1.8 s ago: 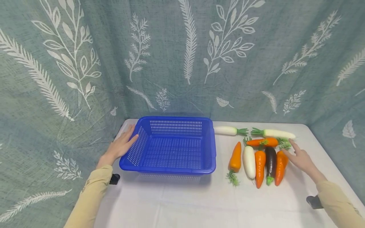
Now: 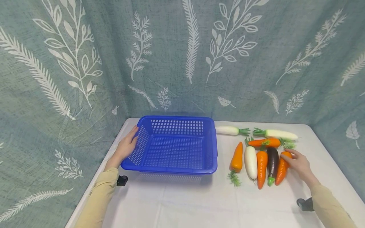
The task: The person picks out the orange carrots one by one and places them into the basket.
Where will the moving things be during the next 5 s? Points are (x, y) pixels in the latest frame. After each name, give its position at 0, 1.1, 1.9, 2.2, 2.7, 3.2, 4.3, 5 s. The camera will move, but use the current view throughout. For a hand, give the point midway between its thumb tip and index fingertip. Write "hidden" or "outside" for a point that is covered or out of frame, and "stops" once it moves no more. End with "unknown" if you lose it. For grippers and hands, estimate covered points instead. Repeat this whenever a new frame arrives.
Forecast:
orange carrot with green top: (283, 167) (286, 165) (285, 159) (284, 157) (279, 154) (273, 152) (255, 146) (243, 145)
right hand: (274, 151) (279, 150) (279, 144) (278, 142) (270, 137) (267, 136) (250, 132) (240, 129)

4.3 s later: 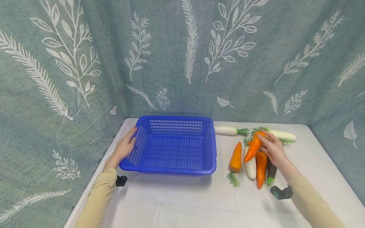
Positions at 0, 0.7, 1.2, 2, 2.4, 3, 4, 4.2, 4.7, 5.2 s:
orange carrot with green top: (254, 146) (242, 146) (231, 143) (212, 141) (202, 141) (189, 146) (182, 151) (182, 152) (182, 154) (178, 156)
right hand: (249, 132) (239, 130) (228, 129) (212, 128) (202, 128) (189, 133) (179, 138) (179, 140) (179, 142) (178, 146)

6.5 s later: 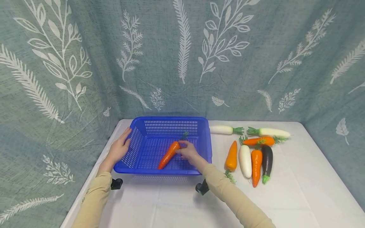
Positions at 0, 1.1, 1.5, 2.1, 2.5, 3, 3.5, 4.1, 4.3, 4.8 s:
right hand: (171, 146) (172, 142) (175, 141) (183, 139) (188, 137) (197, 133) (208, 131) (221, 134) (222, 137) (222, 145)

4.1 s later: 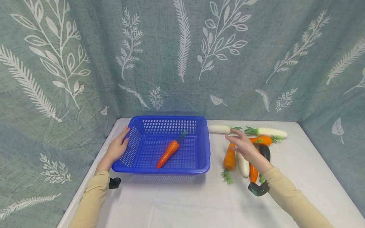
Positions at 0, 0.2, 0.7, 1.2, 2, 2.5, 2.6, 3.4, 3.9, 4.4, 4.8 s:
plump orange carrot with green top: (230, 157) (230, 157) (230, 157) (230, 155) (226, 152) (225, 152) (225, 152) (226, 151) (226, 152) (227, 151) (229, 147)
right hand: (219, 133) (221, 135) (220, 143) (218, 145) (215, 149) (214, 149) (214, 149) (214, 150) (214, 149) (215, 148) (217, 145)

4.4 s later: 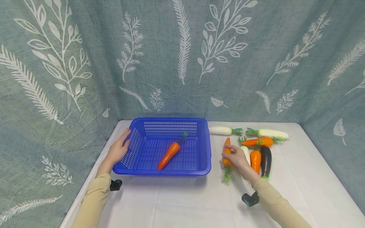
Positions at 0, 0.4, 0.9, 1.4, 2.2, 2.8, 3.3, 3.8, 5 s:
plump orange carrot with green top: (227, 153) (229, 150) (233, 142) (234, 139) (222, 139) (213, 138) (203, 138) (198, 137) (190, 142)
right hand: (216, 149) (218, 147) (221, 138) (222, 134) (212, 134) (203, 133) (193, 133) (188, 132) (181, 137)

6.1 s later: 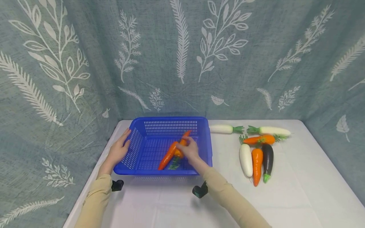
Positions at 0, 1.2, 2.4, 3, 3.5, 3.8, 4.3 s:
plump orange carrot with green top: (182, 146) (179, 149) (170, 151) stops
right hand: (172, 141) (172, 148) (163, 154) (164, 154) (163, 153) (163, 153) (164, 150)

